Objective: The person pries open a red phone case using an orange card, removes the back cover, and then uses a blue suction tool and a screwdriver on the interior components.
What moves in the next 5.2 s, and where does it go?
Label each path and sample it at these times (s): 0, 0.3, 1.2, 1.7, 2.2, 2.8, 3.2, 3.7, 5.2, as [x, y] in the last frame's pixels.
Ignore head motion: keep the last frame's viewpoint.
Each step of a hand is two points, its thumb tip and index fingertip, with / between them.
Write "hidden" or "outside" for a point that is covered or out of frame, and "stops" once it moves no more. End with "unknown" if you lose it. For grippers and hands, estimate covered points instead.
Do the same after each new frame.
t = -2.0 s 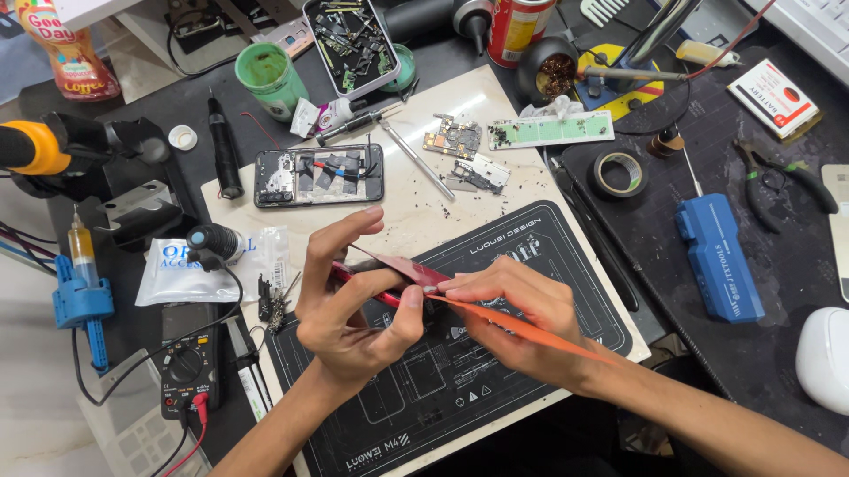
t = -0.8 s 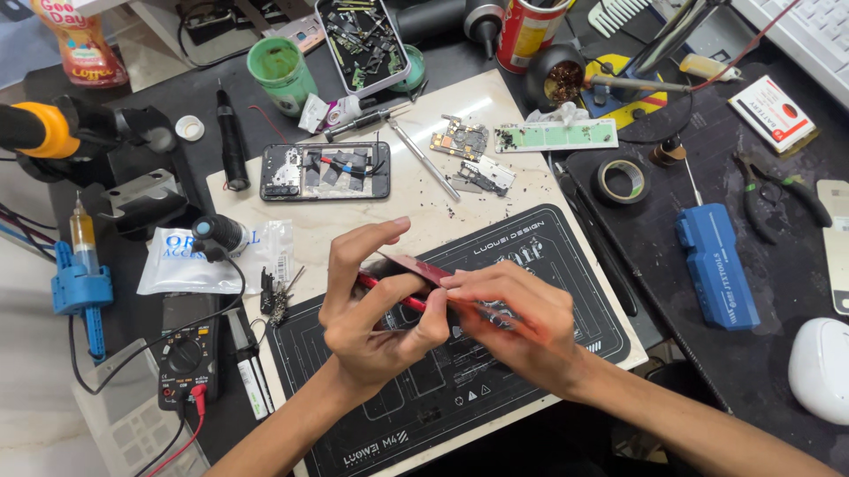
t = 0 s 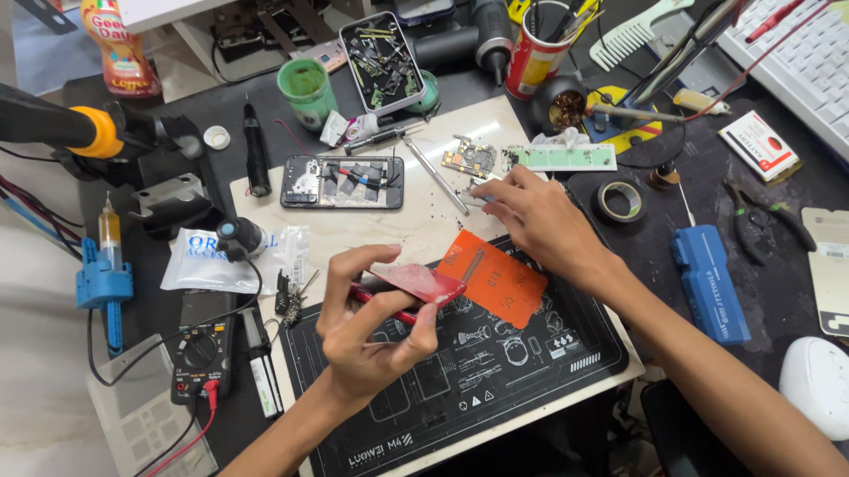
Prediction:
red phone body: [391, 305] [394, 309] [394, 302] [398, 300] [400, 300] [401, 303] [396, 308] [392, 314] [404, 327]
silver phone shield plate: [475, 195] hidden hidden [494, 210] [502, 203] [516, 195] stops
left hand: [426, 306]/[415, 295] [421, 308]/[414, 292] [423, 301]/[412, 293] [424, 298]/[413, 290] [424, 298]/[413, 290] [423, 302]/[418, 288] [421, 306]/[416, 294] [412, 309]/[410, 295] [453, 346]/[424, 312]
right hand: [486, 210]/[477, 195] [468, 216]/[464, 199] [474, 208]/[475, 199] [499, 221]/[492, 205] [511, 199]/[507, 204] [496, 247]/[490, 215] [477, 301]/[466, 277] [471, 320]/[465, 299] [471, 317]/[454, 304]

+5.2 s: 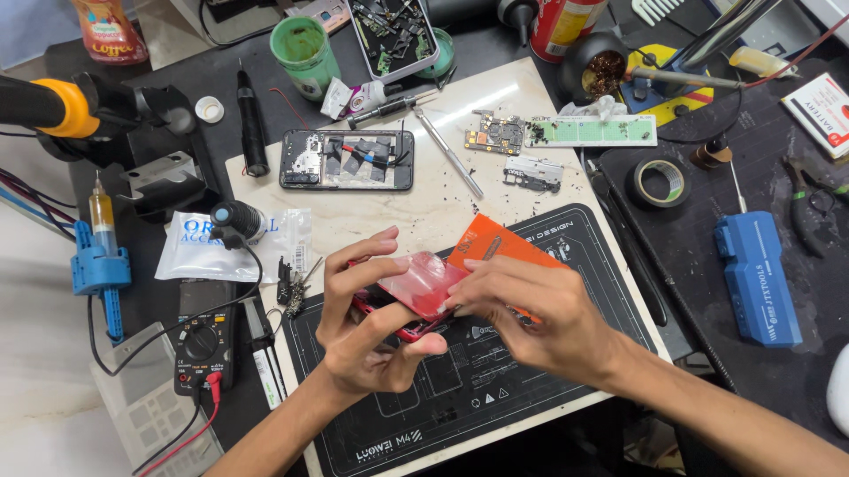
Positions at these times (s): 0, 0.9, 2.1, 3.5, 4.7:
red phone body: [402, 322] [398, 320] [399, 318] [393, 280] [404, 295]
red phone back cover with gray inside: [423, 282] [422, 280] [418, 276] [416, 258] [428, 262]
orange plastic card: [504, 254] [504, 254] [504, 254] [509, 272] [553, 332]
left hand: [455, 344]/[424, 305] [445, 327]/[415, 303] [437, 308]/[413, 305] [399, 272]/[397, 267] [433, 292]/[437, 269]
right hand: [477, 308]/[458, 295] [463, 321]/[461, 307] [458, 309]/[465, 290] [517, 317]/[538, 242] [487, 306]/[490, 288]

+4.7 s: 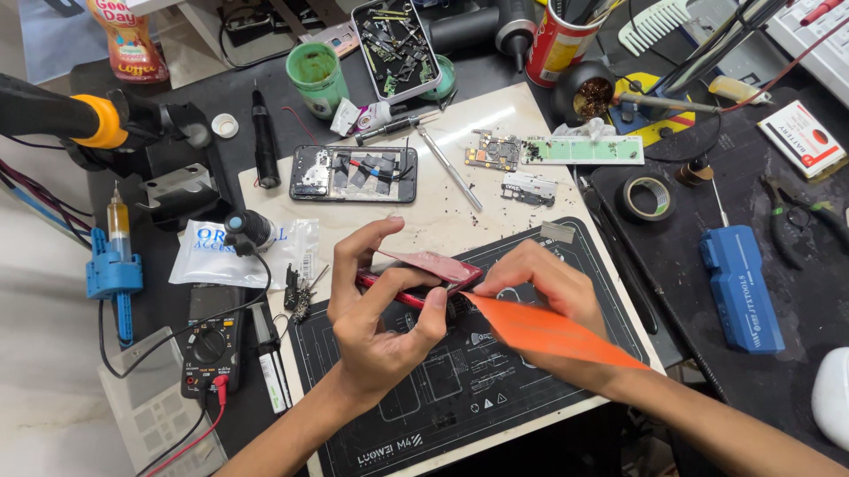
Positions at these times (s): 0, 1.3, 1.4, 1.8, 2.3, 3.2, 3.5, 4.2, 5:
red phone body: [409, 297] [428, 310] [431, 309] [433, 296] [433, 297] [435, 298] [437, 304] [469, 307] [479, 288]
red phone back cover with gray inside: [431, 265] [437, 283] [438, 282] [440, 271] [441, 271] [441, 269] [444, 272] [478, 277] [492, 286]
orange plastic card: [550, 333] [522, 326] [532, 325] [531, 317] [519, 324] [498, 300] [496, 301] [505, 289] [553, 340]
left hand: [436, 294]/[441, 272] [471, 314]/[452, 301] [475, 310]/[456, 300] [476, 301]/[460, 289] [475, 298]/[462, 286] [473, 306]/[461, 289] [476, 315]/[464, 289] [526, 334]/[427, 222] [436, 260]/[493, 242]
right hand: [487, 310]/[490, 291] [478, 318]/[487, 302] [477, 314]/[487, 304] [477, 307]/[485, 290] [481, 313]/[483, 295] [478, 306]/[483, 292] [480, 305]/[474, 278] [485, 300]/[475, 275] [533, 272]/[519, 245]

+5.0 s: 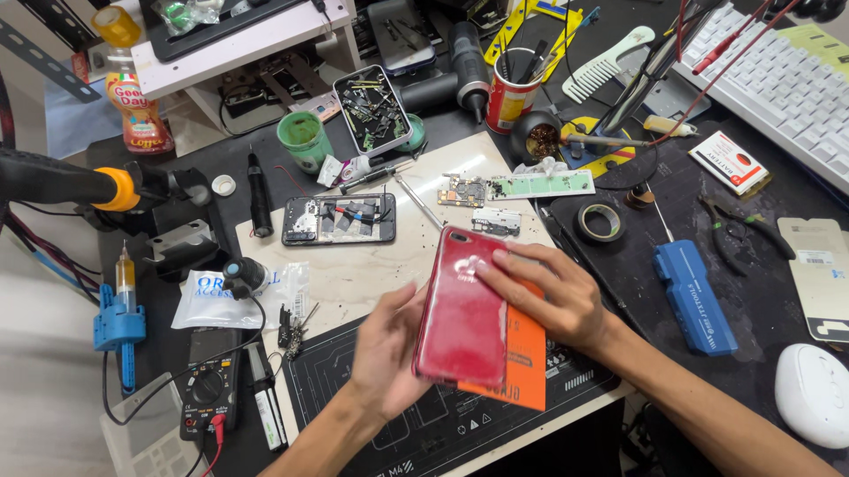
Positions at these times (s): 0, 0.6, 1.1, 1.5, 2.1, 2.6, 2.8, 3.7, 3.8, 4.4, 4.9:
red phone body: [454, 311] [443, 332] [446, 331] [436, 340] [451, 334] [457, 338] [458, 339] [400, 318] [398, 318] [403, 310] [418, 297]
red phone back cover with gray inside: [464, 309] [454, 330] [458, 332] [499, 331] [507, 198] [500, 197] [501, 199] [507, 201] [500, 207] stops
orange plastic card: [520, 351] [498, 374] [505, 377] [533, 388] [576, 205] [554, 185] [551, 186] [557, 183] [547, 190] stops
left hand: [412, 288]/[464, 270] [416, 278]/[468, 285] [423, 279]/[474, 288] [427, 283]/[466, 263] [428, 282]/[493, 301] [433, 283]/[495, 305] [437, 286]/[498, 309] [416, 297]/[403, 269] [415, 295]/[402, 266] [435, 321]/[388, 239] [433, 317]/[408, 258]
right hand: [501, 294]/[484, 268] [485, 312]/[453, 290] [489, 312]/[463, 288] [494, 306]/[486, 282] [520, 249]/[518, 238] [523, 231]/[511, 227] [524, 230]/[511, 225] [532, 237]/[525, 223] [527, 243]/[520, 229] [524, 248]/[521, 235] [526, 242]/[530, 195]

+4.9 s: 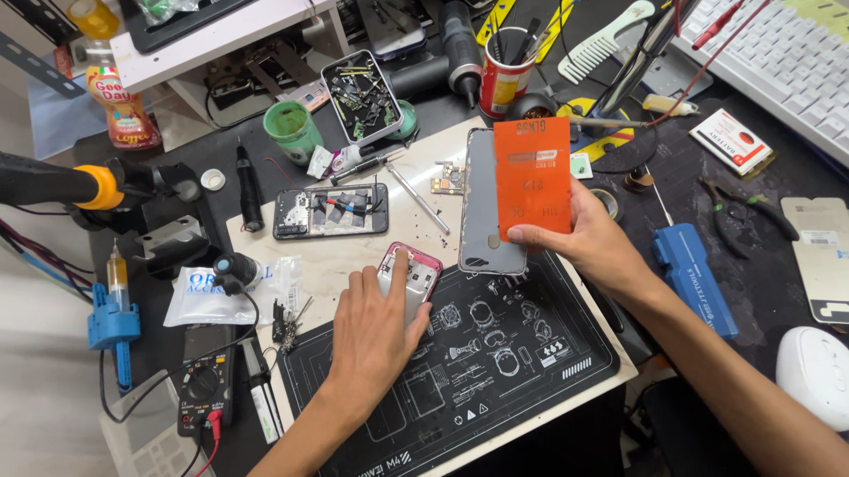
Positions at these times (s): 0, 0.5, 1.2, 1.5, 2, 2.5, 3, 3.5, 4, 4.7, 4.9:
red phone body: [403, 291] [371, 315] stops
red phone back cover with gray inside: [488, 201] [466, 250] [424, 188] [425, 183] [442, 193] [454, 199] [466, 201] [467, 206] [470, 216] [456, 210] [459, 215]
orange plastic card: [533, 179] [504, 207] [517, 194] [508, 169] [511, 173] [519, 179] [496, 205] stops
blue electric tool with metal rod: [694, 278] [694, 278] [694, 278] [694, 278] [694, 278] [694, 278] [694, 278] [694, 278] [684, 267] [609, 287] [605, 283]
left hand: [425, 310]/[397, 251] [461, 241]/[474, 232] [438, 188]/[433, 176] [437, 187]/[432, 180] [453, 198]/[453, 184] [466, 205]/[467, 191] [478, 205]/[495, 195] [480, 210]/[495, 200] [482, 221]/[491, 208] [467, 232]/[475, 205] [460, 244]/[478, 211]
right hand: [515, 232]/[520, 183] [506, 234]/[490, 213] [538, 209]/[533, 177] [553, 186]/[543, 171] [558, 191]/[550, 180] [550, 201]/[551, 180] [566, 183]/[564, 163] [624, 229]/[655, 185] [651, 252]/[694, 235] [591, 286]/[584, 252] [582, 296]/[583, 255]

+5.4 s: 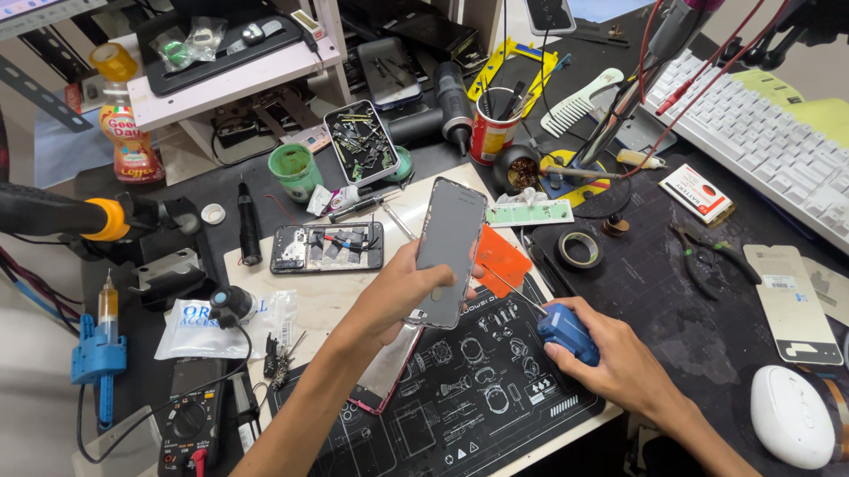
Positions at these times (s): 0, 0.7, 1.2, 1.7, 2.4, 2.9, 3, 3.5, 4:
red phone back cover with gray inside: [448, 252] [405, 264] [402, 272] [409, 271] [459, 308] [426, 274] [409, 265] [402, 248] [387, 248]
blue electric tool with metal rod: [569, 334] [524, 309] [516, 313] [512, 311] [537, 325] [507, 349] [506, 343] [498, 335] [489, 344]
left hand: [447, 280]/[463, 248] [416, 277]/[429, 264] [413, 285]/[423, 276] [413, 288]/[417, 288] [434, 328]/[437, 311] [420, 250]/[439, 223] [407, 230]/[432, 208] [311, 217]/[428, 203] [296, 215]/[411, 204]
right hand: [544, 348]/[548, 306] [520, 333]/[517, 282] [513, 342]/[511, 297] [508, 339]/[516, 298] [536, 340]/[513, 308] [501, 358]/[477, 329] [499, 354]/[480, 319] [493, 366]/[492, 311] [486, 378]/[489, 325]

